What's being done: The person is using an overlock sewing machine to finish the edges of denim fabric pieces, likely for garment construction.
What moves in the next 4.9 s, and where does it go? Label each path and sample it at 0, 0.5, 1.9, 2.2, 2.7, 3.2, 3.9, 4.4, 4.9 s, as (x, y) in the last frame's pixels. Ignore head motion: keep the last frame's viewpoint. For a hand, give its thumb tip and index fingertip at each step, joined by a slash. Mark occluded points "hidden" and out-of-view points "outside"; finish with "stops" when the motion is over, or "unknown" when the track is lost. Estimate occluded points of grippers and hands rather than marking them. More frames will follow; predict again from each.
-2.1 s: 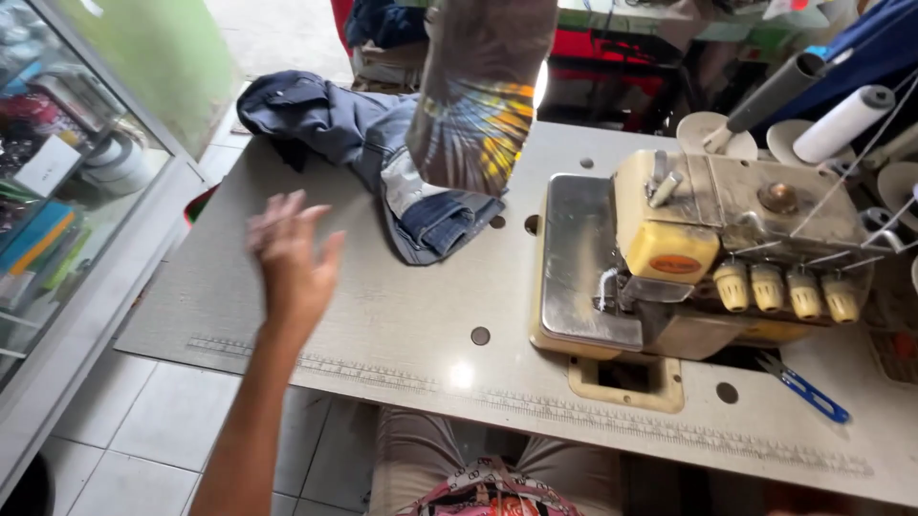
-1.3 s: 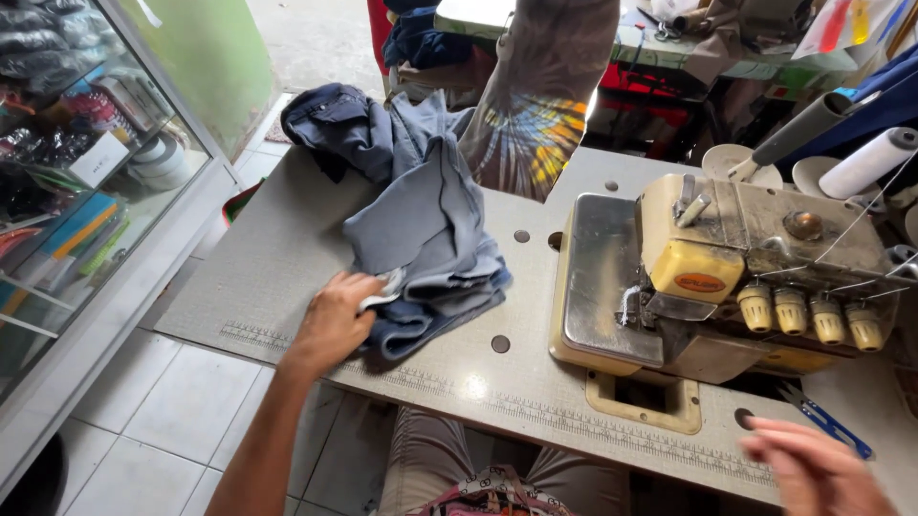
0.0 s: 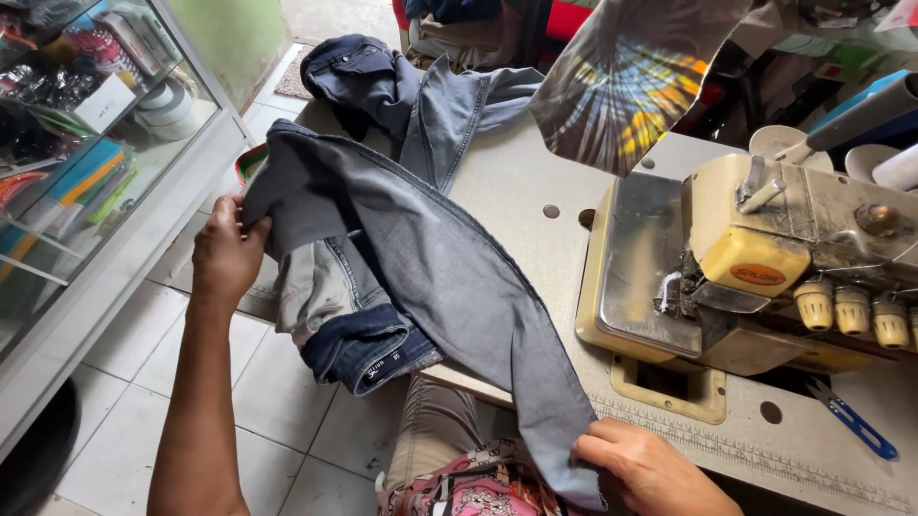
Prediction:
inside-out blue jeans with floral embroidery: (416, 272) (430, 283) (417, 303) (437, 296) (407, 261) (378, 300) (346, 312) (361, 275) (369, 271)
left hand: (267, 221)/(250, 210) (422, 299)/(423, 248) (307, 278)/(352, 244) (384, 182)/(428, 161) (451, 349)/(461, 274) (316, 317)/(315, 302) (78, 366)/(51, 358) outside outside
right hand: (621, 474)/(584, 465) (607, 437)/(584, 430) (505, 417)/(482, 390) (479, 480)/(455, 454) (444, 338)/(435, 295) (380, 362)/(373, 321) (432, 324)/(435, 319) (411, 311)/(420, 300) (411, 308)/(419, 298)

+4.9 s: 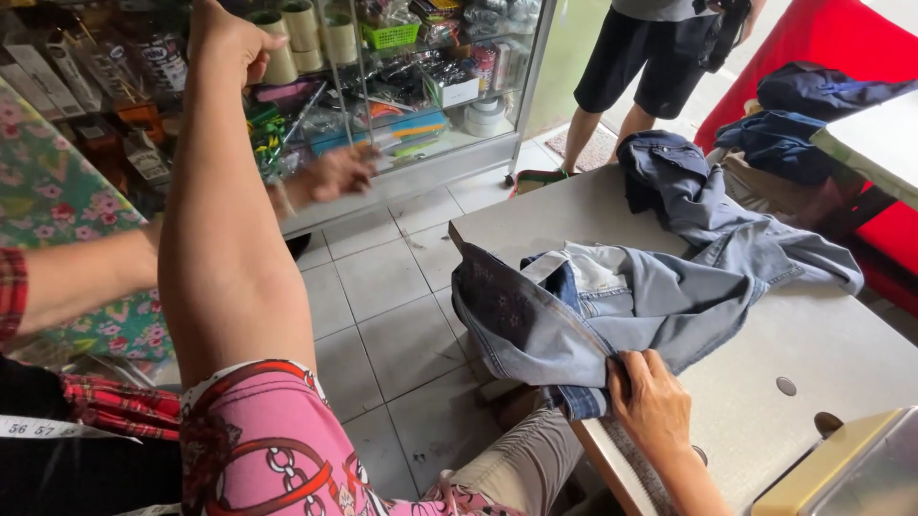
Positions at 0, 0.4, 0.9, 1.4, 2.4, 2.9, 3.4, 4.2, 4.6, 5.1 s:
inside-out blue jeans with floral embroidery: (602, 315) (602, 318) (601, 316) (596, 318) (628, 326) (592, 316) (551, 314) (662, 490) (670, 474) outside
left hand: (278, 44)/(242, 12) (286, 38)/(265, 33) (286, 44)/(254, 20) (329, 53)/(300, 21) (555, 300)/(573, 301) (496, 240)/(517, 223) (678, 63)/(628, 71) (788, 384)/(761, 354) (792, 399)/(767, 371) (690, 359)/(687, 353)
right hand: (613, 367)/(624, 365) (613, 368)/(627, 368) (614, 364)/(626, 367) (614, 366)/(625, 368) (710, 353)/(715, 327) (684, 312)/(687, 284) (510, 450)/(511, 429) outside (714, 500)/(772, 478) outside

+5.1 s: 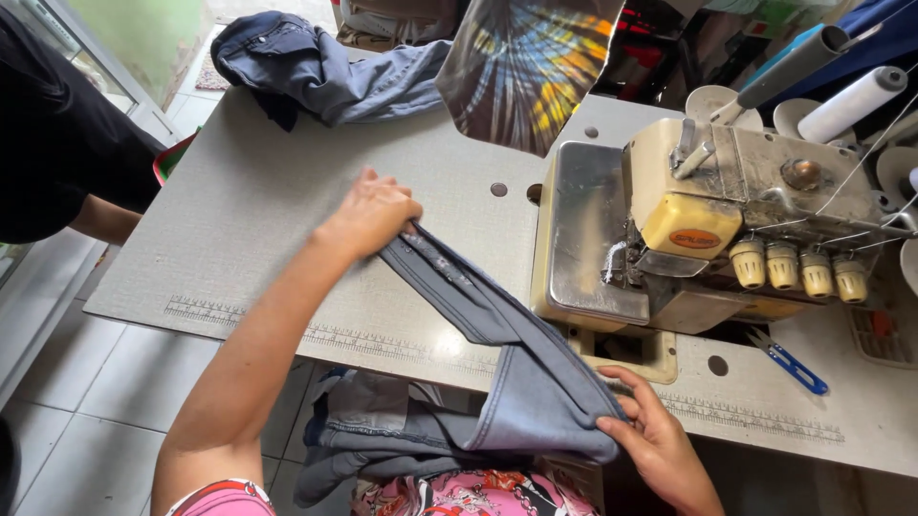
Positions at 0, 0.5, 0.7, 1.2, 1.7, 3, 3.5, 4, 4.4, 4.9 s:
inside-out blue jeans with floral embroidery: (502, 394) (498, 376) (500, 368) (503, 389) (512, 384) (528, 379) (520, 362) (517, 371) (551, 383) (552, 394)
left hand: (415, 235)/(411, 231) (467, 196)/(456, 193) (466, 199)/(463, 198) (458, 226)/(454, 210) (348, 447)/(365, 403) (428, 286)/(430, 245) (435, 243)/(435, 236) (472, 203)/(483, 192) (582, 232)/(577, 232) (609, 275)/(604, 272)
right hand: (598, 419)/(596, 377) (556, 380)/(574, 339) (562, 353)/(564, 334) (582, 397)/(570, 381) (592, 384)/(583, 377) (601, 369)/(604, 361) (599, 365)/(602, 360) (554, 449)/(579, 448) (582, 386)/(603, 343) (572, 430)/(558, 429)

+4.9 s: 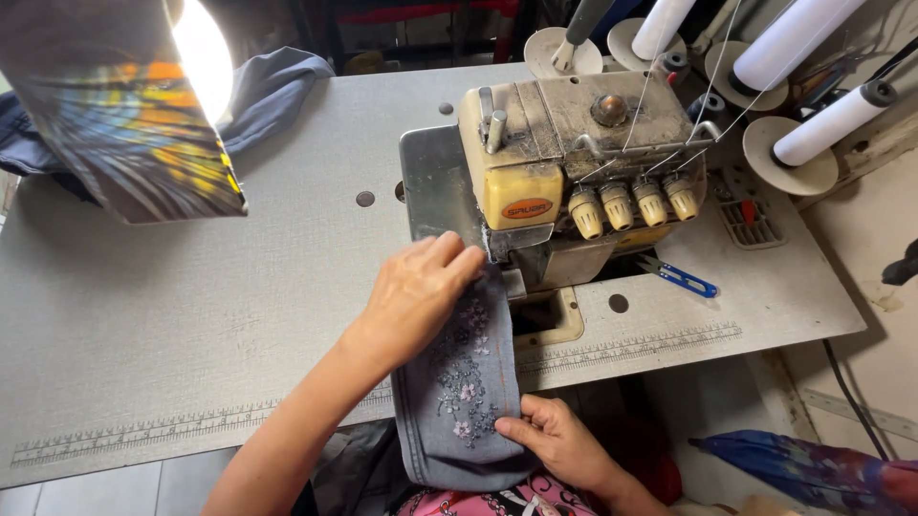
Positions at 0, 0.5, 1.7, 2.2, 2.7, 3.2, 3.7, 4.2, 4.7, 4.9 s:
inside-out blue jeans with floral embroidery: (459, 401) (464, 430) (487, 417) (488, 409) (483, 403) (482, 399) (471, 377) (464, 361) (461, 349) (459, 343)
left hand: (472, 267)/(466, 266) (516, 331)/(506, 280) (547, 309)/(518, 253) (499, 299)/(492, 260) (496, 297)/(491, 256) (491, 284)/(483, 236) (470, 265)/(477, 215) (463, 235)/(470, 192) (459, 202)/(467, 166) (456, 190)/(464, 154)
right hand: (496, 424)/(485, 426) (497, 447)/(513, 448) (526, 413)/(542, 424) (528, 418)/(536, 423) (525, 413)/(533, 415) (529, 392)/(525, 388) (516, 373)/(510, 365) (515, 349)/(512, 345) (511, 332)/(508, 327) (511, 331)/(509, 325)

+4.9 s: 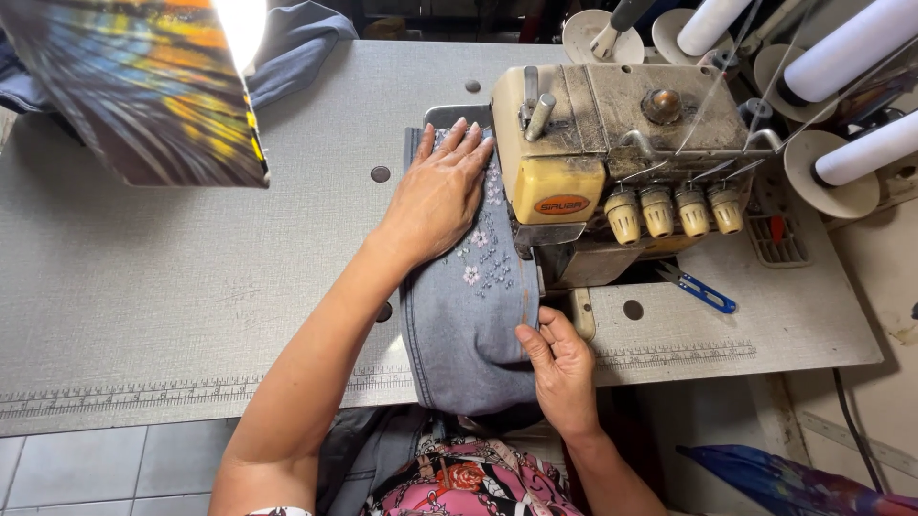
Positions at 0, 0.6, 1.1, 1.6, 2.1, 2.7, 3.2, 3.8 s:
inside-out blue jeans with floral embroidery: (466, 337) (466, 315) (468, 319) (472, 326) (470, 314) (464, 300) stops
left hand: (478, 175)/(491, 137) (433, 230)/(386, 175) (424, 321)/(435, 290) (434, 310)/(451, 286) (429, 275)/(447, 254) (421, 231)/(442, 214) (447, 335)/(419, 267) (427, 309)/(447, 288)
right hand: (521, 330)/(519, 323) (511, 357)/(520, 363) (513, 398)/(530, 410) (520, 399)/(546, 417) (524, 374)/(522, 371) (518, 345)/(517, 345) (512, 384)/(519, 385) (513, 394)/(541, 418)

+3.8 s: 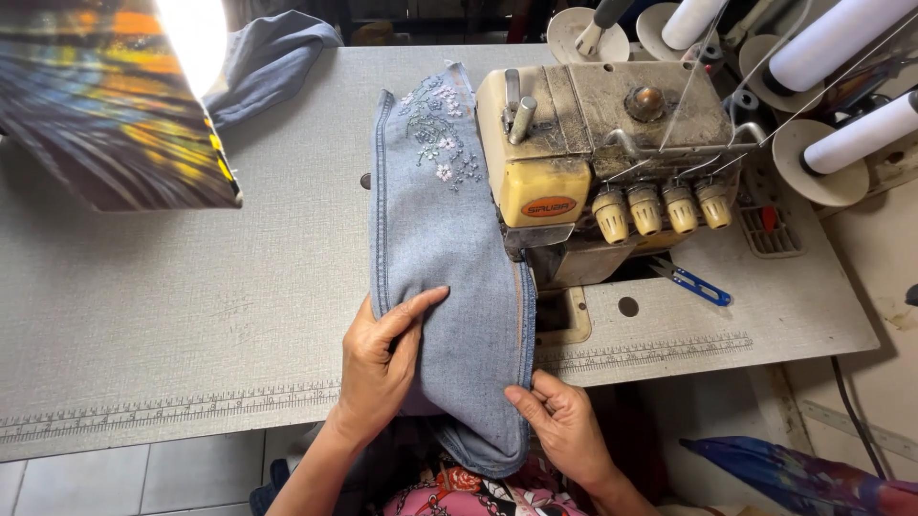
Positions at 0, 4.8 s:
left hand: (418, 313)/(437, 291) (392, 324)/(387, 290)
right hand: (510, 394)/(539, 417) (542, 332)/(555, 306)

